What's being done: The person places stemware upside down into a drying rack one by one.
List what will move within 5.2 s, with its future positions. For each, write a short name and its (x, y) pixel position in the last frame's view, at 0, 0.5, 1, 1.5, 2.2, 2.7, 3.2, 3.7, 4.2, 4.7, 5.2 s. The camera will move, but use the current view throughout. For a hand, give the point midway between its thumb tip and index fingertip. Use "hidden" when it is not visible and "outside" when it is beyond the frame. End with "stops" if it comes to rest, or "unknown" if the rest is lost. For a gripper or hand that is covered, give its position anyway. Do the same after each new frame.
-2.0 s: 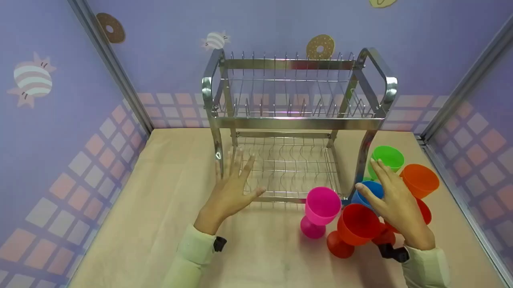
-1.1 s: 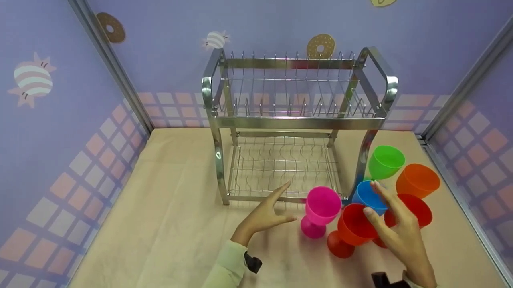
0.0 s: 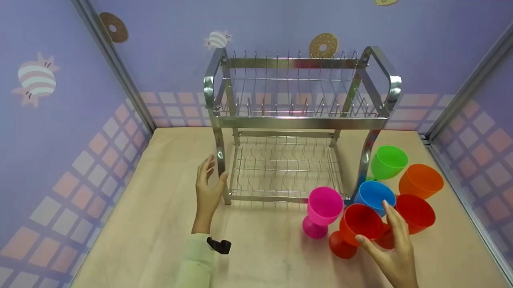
red plastic goblet: (357, 230) (357, 230) (357, 229) (357, 230) (369, 231) (375, 223) (362, 206) (339, 193) (327, 182) (316, 178) (313, 183)
left hand: (217, 161) (216, 159) (219, 159) (219, 159) (219, 160) (217, 158) (219, 155) (250, 166) (276, 172) (292, 175) (299, 179)
right hand: (368, 215) (367, 218) (362, 220) (360, 221) (370, 222) (376, 216) (361, 201) (337, 188) (319, 179) (308, 177) (299, 180)

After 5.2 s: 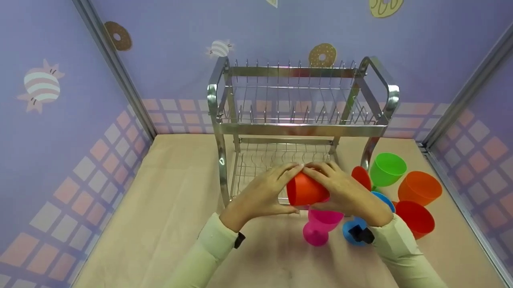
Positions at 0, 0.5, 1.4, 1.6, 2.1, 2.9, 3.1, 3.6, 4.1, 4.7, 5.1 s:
red plastic goblet: (314, 189) (311, 187) (305, 180) (304, 173) (302, 166) (302, 167) (303, 164) (300, 146) (286, 131) (275, 102) (271, 82)
left hand: (300, 186) (298, 182) (288, 180) (285, 177) (284, 172) (259, 162) (229, 155) (214, 155) (219, 157) stops
right hand: (300, 186) (299, 185) (300, 182) (307, 180) (310, 169) (296, 167) (297, 164) (293, 149) (276, 134) (261, 107) (258, 87)

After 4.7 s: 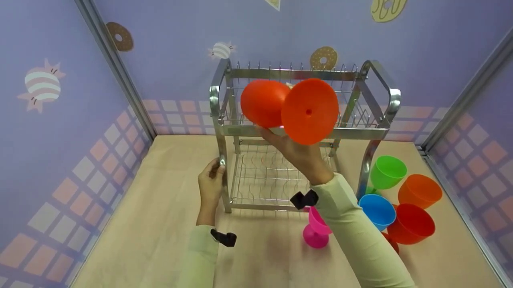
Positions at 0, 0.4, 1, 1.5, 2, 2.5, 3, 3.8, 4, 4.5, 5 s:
red plastic goblet: (278, 105) (274, 84) (262, 78) (261, 83) (259, 86) stops
right hand: (264, 109) (261, 89) (258, 81) (259, 84) (257, 88) (258, 88) (261, 87) (302, 126) (310, 147) (327, 190) (332, 210)

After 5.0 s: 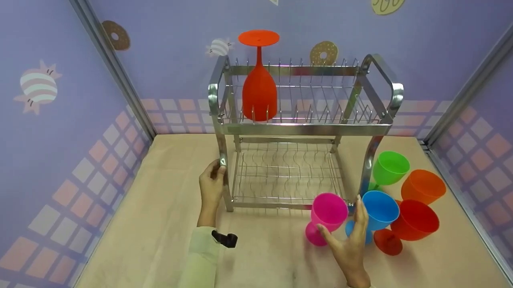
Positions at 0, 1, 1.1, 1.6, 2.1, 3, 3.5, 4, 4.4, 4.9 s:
pink plastic goblet: (326, 218) (327, 217) (327, 217) (327, 217) (329, 215) (321, 206) (305, 202) (297, 197) stops
left hand: (221, 160) (220, 162) (220, 161) (220, 162) (220, 161) (225, 161) (267, 180) (278, 191) (281, 197) (279, 195)
right hand: (335, 208) (328, 210) (326, 211) (325, 211) (326, 210) (319, 203) (304, 201) (296, 196) (289, 196) (288, 196)

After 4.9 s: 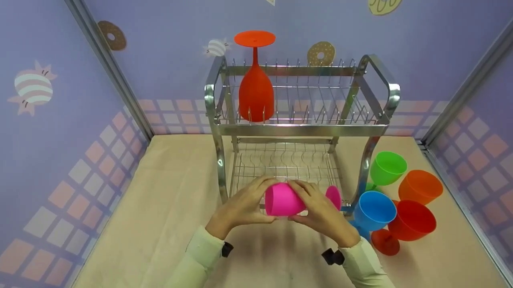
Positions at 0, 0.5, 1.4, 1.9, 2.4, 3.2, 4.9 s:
pink plastic goblet: (290, 199) (290, 189) (299, 188) (298, 188) (304, 177) (306, 147) (307, 93)
left hand: (277, 196) (274, 189) (280, 191) (274, 188) (257, 177) (212, 160) (216, 163)
right hand: (285, 197) (292, 190) (293, 190) (292, 189) (297, 179) (295, 155) (297, 100)

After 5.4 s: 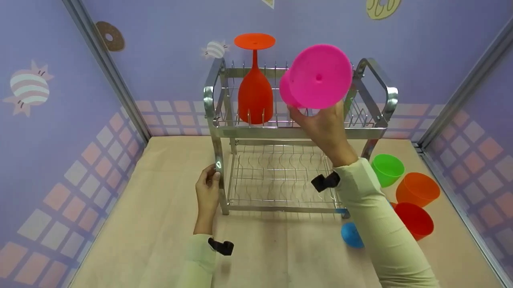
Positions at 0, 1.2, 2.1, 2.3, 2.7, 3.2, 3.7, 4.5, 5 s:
right hand: (296, 88) (298, 82) (300, 86) (300, 85) (306, 82) (315, 86) (336, 122) (353, 185) (371, 209)

